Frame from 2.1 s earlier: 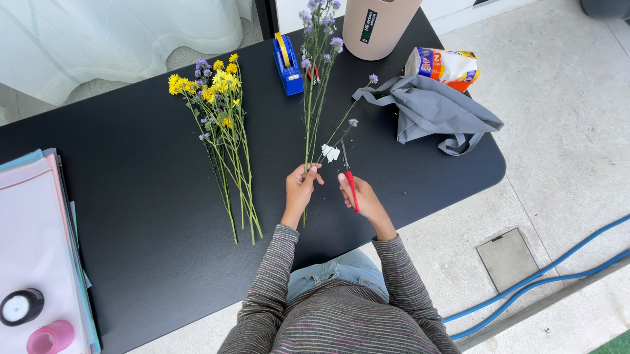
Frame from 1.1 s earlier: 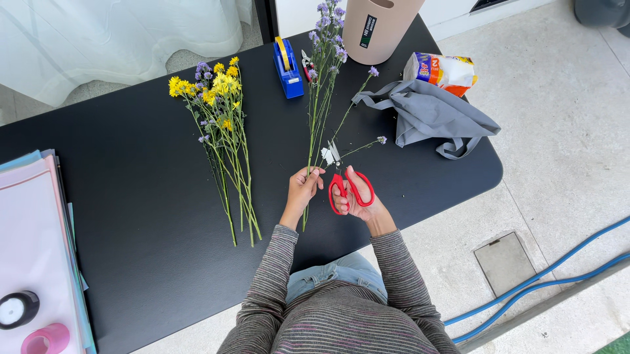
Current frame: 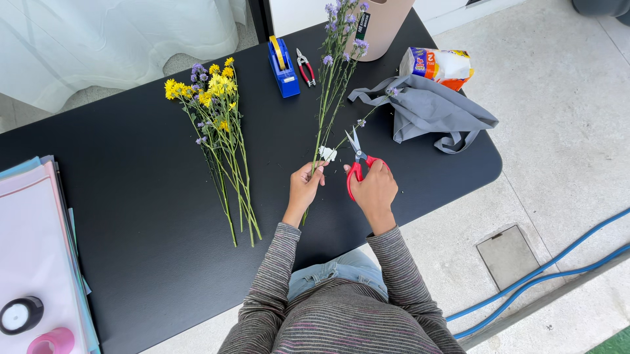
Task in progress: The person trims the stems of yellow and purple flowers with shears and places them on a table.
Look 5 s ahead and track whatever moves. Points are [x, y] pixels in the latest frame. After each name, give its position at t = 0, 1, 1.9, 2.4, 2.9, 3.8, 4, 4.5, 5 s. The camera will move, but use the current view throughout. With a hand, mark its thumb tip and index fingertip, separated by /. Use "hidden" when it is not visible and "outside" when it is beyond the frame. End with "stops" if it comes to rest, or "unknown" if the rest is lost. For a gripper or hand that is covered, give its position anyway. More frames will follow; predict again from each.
bunch of purple flowers: [330, 103] [311, 103] [317, 106] [315, 105] [319, 105] [334, 103] [340, 106] [341, 102] [334, 102]
red-handled scissors: [361, 162] [361, 168] [353, 157] [359, 154] [364, 151] [363, 155] [365, 153] [373, 140] [344, 162]
left hand: [321, 168]/[328, 163] [314, 167]/[321, 161] [318, 171]/[326, 167] [318, 170]/[325, 168] [318, 172]/[325, 169] [305, 173]/[312, 167] [306, 173]/[311, 166] [307, 166]/[308, 158] [309, 165]/[302, 160]
right hand: [347, 166]/[369, 171] [363, 155]/[347, 176] [364, 145]/[338, 166] [370, 143]/[341, 160] [373, 137]/[348, 155] [355, 167]/[378, 161] [362, 165]/[383, 159] [359, 146]/[379, 151] [330, 169]/[350, 165]

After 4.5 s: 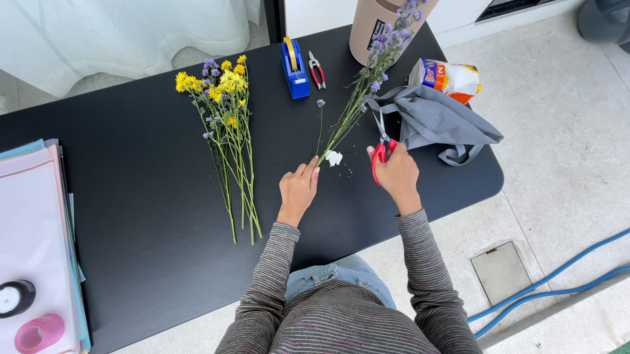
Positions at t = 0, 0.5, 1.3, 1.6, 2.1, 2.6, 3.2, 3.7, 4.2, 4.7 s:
bunch of purple flowers: [355, 106] [349, 107] [354, 109] [356, 108] [355, 106] [352, 109] [363, 122] [369, 124] [359, 119] [362, 120]
red-handled scissors: [384, 147] [354, 166] [372, 147] [374, 149] [363, 163] [369, 160] [370, 155] [373, 161] [365, 178] [354, 185]
left hand: [317, 168]/[318, 160] [319, 166]/[312, 161] [322, 170]/[314, 170] [321, 168]/[313, 171] [320, 167]/[310, 176] [322, 168]/[315, 172] [344, 168]/[342, 163] [344, 165]/[345, 163] [340, 162]/[343, 158] [339, 161]/[344, 159]
right hand: [370, 152]/[389, 158] [339, 173]/[359, 169] [366, 155]/[383, 151] [371, 161]/[385, 157] [352, 170]/[370, 164] [360, 169]/[375, 170] [347, 158]/[356, 154] [346, 163]/[356, 156] [357, 170]/[357, 174] [344, 185]/[356, 193]

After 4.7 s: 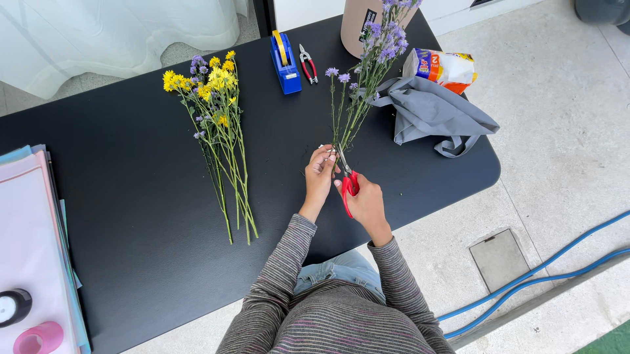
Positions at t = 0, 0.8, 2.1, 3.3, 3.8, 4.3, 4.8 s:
bunch of purple flowers: [355, 114] [354, 115] [359, 117] [359, 118] [356, 114] [335, 104] [337, 105]
red-handled scissors: [348, 181] [344, 185] [359, 147] [371, 148] [370, 160] [354, 180] [357, 179]
left hand: [333, 156]/[338, 154] [333, 155]/[338, 154] [333, 161]/[337, 161] [335, 157]/[336, 160] [331, 151]/[331, 164] [323, 148]/[321, 157] [323, 148]/[320, 156]
right hand: [338, 181]/[351, 189] [345, 177]/[332, 196] [337, 147]/[348, 144] [350, 151]/[357, 148] [351, 163]/[355, 164] [339, 183]/[352, 189] [346, 185]/[362, 188]

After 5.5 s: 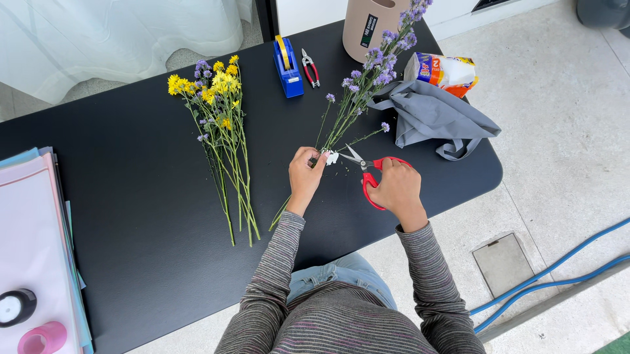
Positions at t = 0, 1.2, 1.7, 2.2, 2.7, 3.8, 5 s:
bunch of purple flowers: [346, 116] [344, 115] [349, 119] [347, 118] [352, 120] [345, 117] [361, 126]
red-handled scissors: [371, 170] [369, 172] [366, 171] [375, 162] [367, 156] [384, 155] [363, 159]
left hand: [328, 154]/[320, 160] [322, 154]/[322, 156] [326, 156]/[324, 156] [324, 155]/[322, 155] [331, 158]/[334, 160] [322, 160]/[324, 162] [334, 165]/[336, 167]
right hand: [368, 184]/[385, 171] [365, 180]/[379, 172] [363, 182]/[376, 170] [372, 175]/[387, 168] [343, 160]/[353, 150] [364, 152]/[372, 152] [339, 160]/[352, 157]

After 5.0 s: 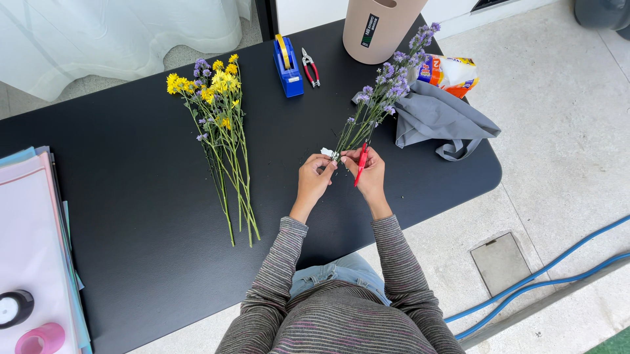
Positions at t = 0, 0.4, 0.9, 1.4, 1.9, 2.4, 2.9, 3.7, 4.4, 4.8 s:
bunch of purple flowers: [361, 124] [357, 123] [357, 123] [345, 116] [351, 117] [344, 113] [359, 132] [342, 120] [331, 128] [335, 130]
red-handled scissors: [363, 157] [362, 158] [365, 158] [387, 152] [380, 147] [397, 143] [391, 136] [408, 141] [353, 156] [356, 164]
left hand: [335, 163]/[336, 165] [333, 162]/[333, 163] [335, 162]/[332, 163] [328, 159]/[328, 161] [331, 160]/[330, 163] [326, 160]/[323, 163] [331, 166]/[327, 169] [325, 165]/[320, 167] [323, 159]/[324, 158] [327, 162]/[332, 161]
right hand: [340, 158]/[352, 155] [346, 156]/[352, 156] [346, 156]/[356, 155] [370, 148]/[378, 150] [356, 142]/[365, 140] [379, 134]/[386, 137] [369, 127]/[380, 130] [391, 132]/[394, 136] [331, 158]/[339, 156] [339, 163]/[347, 162]

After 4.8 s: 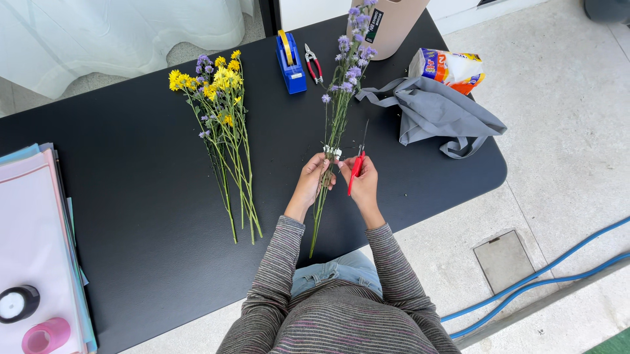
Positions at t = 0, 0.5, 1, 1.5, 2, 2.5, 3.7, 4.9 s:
bunch of purple flowers: [337, 128] [333, 143] [329, 133] [331, 132] [309, 122] [313, 118] [318, 111] [327, 111]
red-handled scissors: [358, 162] [363, 166] [375, 169] [382, 162] [348, 186] [355, 182] [358, 162] [376, 156]
left hand: [329, 160]/[334, 159] [340, 167]/[338, 153] [338, 163]/[339, 156] [352, 171]/[340, 163] [334, 156]/[322, 149] [333, 159]/[324, 152] [329, 160]/[322, 154] [327, 163]/[319, 154]
right hand: [341, 162]/[349, 161] [341, 163]/[353, 163] [348, 162]/[361, 162] [358, 155]/[370, 155] [350, 174]/[333, 192] [370, 164]/[341, 194] [340, 166]/[368, 173] [363, 168]/[390, 153]

